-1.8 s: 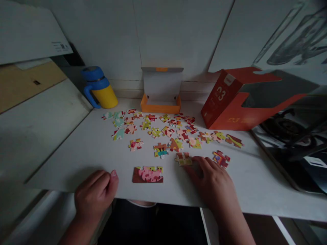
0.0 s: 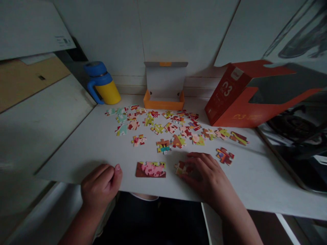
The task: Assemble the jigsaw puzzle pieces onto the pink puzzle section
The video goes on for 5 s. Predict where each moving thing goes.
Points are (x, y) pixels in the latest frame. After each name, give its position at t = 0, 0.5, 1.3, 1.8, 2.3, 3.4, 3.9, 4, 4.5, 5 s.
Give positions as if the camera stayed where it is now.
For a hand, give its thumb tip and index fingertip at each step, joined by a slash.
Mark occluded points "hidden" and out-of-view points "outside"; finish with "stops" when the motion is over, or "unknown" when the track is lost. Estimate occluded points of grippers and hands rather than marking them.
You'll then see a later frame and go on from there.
cream fence puzzle piece: (183, 169) (184, 168) (194, 156) (202, 155) stops
green and peach puzzle piece: (198, 139) (198, 139) (198, 139) (198, 139) (198, 139) (199, 140) (200, 142) (197, 148) (159, 152) (142, 157)
left hand: (118, 167)/(112, 183) (118, 167)/(112, 184) (118, 167)/(111, 184) (117, 168)/(110, 185) (118, 167)/(112, 184) (119, 166)/(112, 183) (118, 167)/(112, 183) (118, 167)/(111, 184) (116, 167)/(111, 184) (131, 179)/(133, 171)
right hand: (184, 173)/(186, 164) (182, 175)/(184, 162) (195, 162)/(192, 151) (209, 142)/(210, 136) (196, 141)/(200, 136) (194, 141)/(201, 136) (197, 134)/(196, 132) (192, 138)/(194, 139) (157, 145)/(159, 142) (142, 153)/(141, 150)

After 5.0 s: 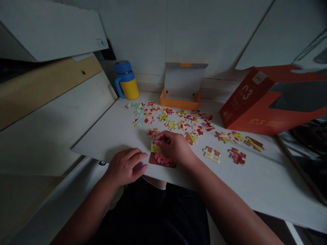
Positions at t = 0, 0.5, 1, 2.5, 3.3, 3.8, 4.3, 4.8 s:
brown puzzle piece with green stripe: (254, 144) (254, 144) (254, 144) (254, 144) (254, 144) (256, 146) (195, 160) (182, 162)
left hand: (145, 163)/(147, 157) (153, 167)/(154, 159) (150, 164)/(153, 157) (141, 164)/(141, 167) unknown
right hand: (156, 143)/(156, 140) (158, 150)/(157, 144) (177, 150)/(177, 148) (208, 164)/(209, 170) (248, 146)/(246, 144) (252, 144)/(256, 140) (199, 157)/(205, 163) (184, 162)/(190, 168)

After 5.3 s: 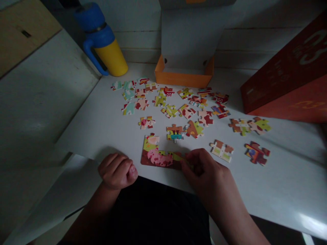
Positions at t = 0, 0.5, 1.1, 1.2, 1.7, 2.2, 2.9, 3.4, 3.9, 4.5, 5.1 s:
cream fence puzzle piece: (222, 150) (222, 150) (222, 150) (222, 150) (222, 150) (222, 150) (222, 150) (222, 150) (222, 150) (223, 151) (211, 163)
brown puzzle piece with green stripe: (181, 161) (180, 162) (173, 162) (173, 162) (173, 163) (174, 162) (174, 162) (173, 163) (173, 163) (179, 166) (179, 166)
right hand: (185, 162)/(188, 162) (179, 164)/(185, 161) (170, 171)/(170, 157) (170, 170)/(171, 157) (170, 171)/(173, 158) (170, 170)/(172, 159) (171, 170)/(172, 159) (171, 169)/(172, 157) (170, 170)/(172, 157) (221, 157)/(230, 144) (215, 168)/(221, 158)

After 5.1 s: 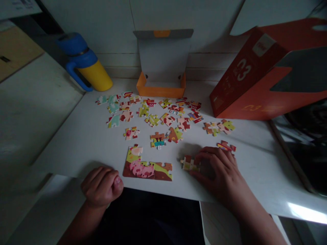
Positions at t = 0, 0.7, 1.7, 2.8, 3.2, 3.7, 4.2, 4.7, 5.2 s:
cream fence puzzle piece: (191, 164) (190, 164) (189, 163) (189, 160) (194, 153) stops
tan and green puzzle piece: (212, 128) (212, 128) (212, 128) (212, 128) (213, 127) (213, 137) (189, 159) (179, 171) (176, 173)
right hand: (194, 169)/(198, 159) (193, 170)/(196, 160) (193, 169)/(194, 157) (197, 163)/(196, 153) (214, 132)/(208, 121) (206, 136)/(209, 137) (187, 159)/(189, 159) (179, 167)/(182, 166) (175, 166)/(180, 169)

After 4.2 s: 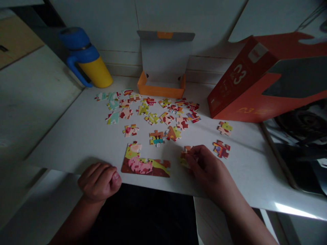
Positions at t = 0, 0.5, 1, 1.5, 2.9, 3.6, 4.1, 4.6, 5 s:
tan and green puzzle piece: (187, 157) (177, 169) (174, 170) (171, 169) (171, 172) (174, 172) stops
green and orange-brown puzzle piece: (173, 133) (173, 133) (173, 133) (173, 133) (173, 133) (176, 136) (177, 138) (176, 142) (168, 142)
right hand: (185, 157)/(187, 157) (177, 165)/(180, 163) (173, 163)/(178, 166) (173, 164)/(174, 168) (175, 166)/(172, 159) (172, 138)/(173, 128) (175, 135)/(182, 134) (175, 148)/(178, 137) (169, 142)/(166, 133)

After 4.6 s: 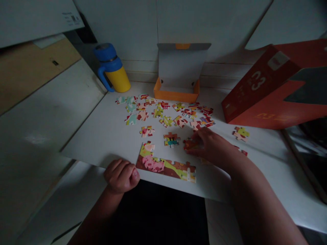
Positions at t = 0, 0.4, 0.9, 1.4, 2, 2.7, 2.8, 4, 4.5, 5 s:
green and orange-brown puzzle piece: (191, 144) (184, 144) (173, 147) (159, 154) stops
left hand: (134, 169)/(135, 171) (135, 168)/(136, 171) (136, 168)/(135, 172) (135, 168)/(134, 173) (136, 169)/(134, 173) (136, 169)/(134, 173) (136, 169)/(134, 173) (136, 168)/(136, 169) (138, 168)/(143, 161) (139, 168)/(143, 161)
right hand: (189, 149)/(192, 140) (185, 143)/(182, 135) (175, 146)/(175, 139) (158, 149)/(160, 146) (160, 151)/(163, 148) (161, 154)/(161, 150) (162, 154)/(161, 151) (160, 162)/(155, 153) (160, 159)/(158, 154) (161, 159)/(159, 151)

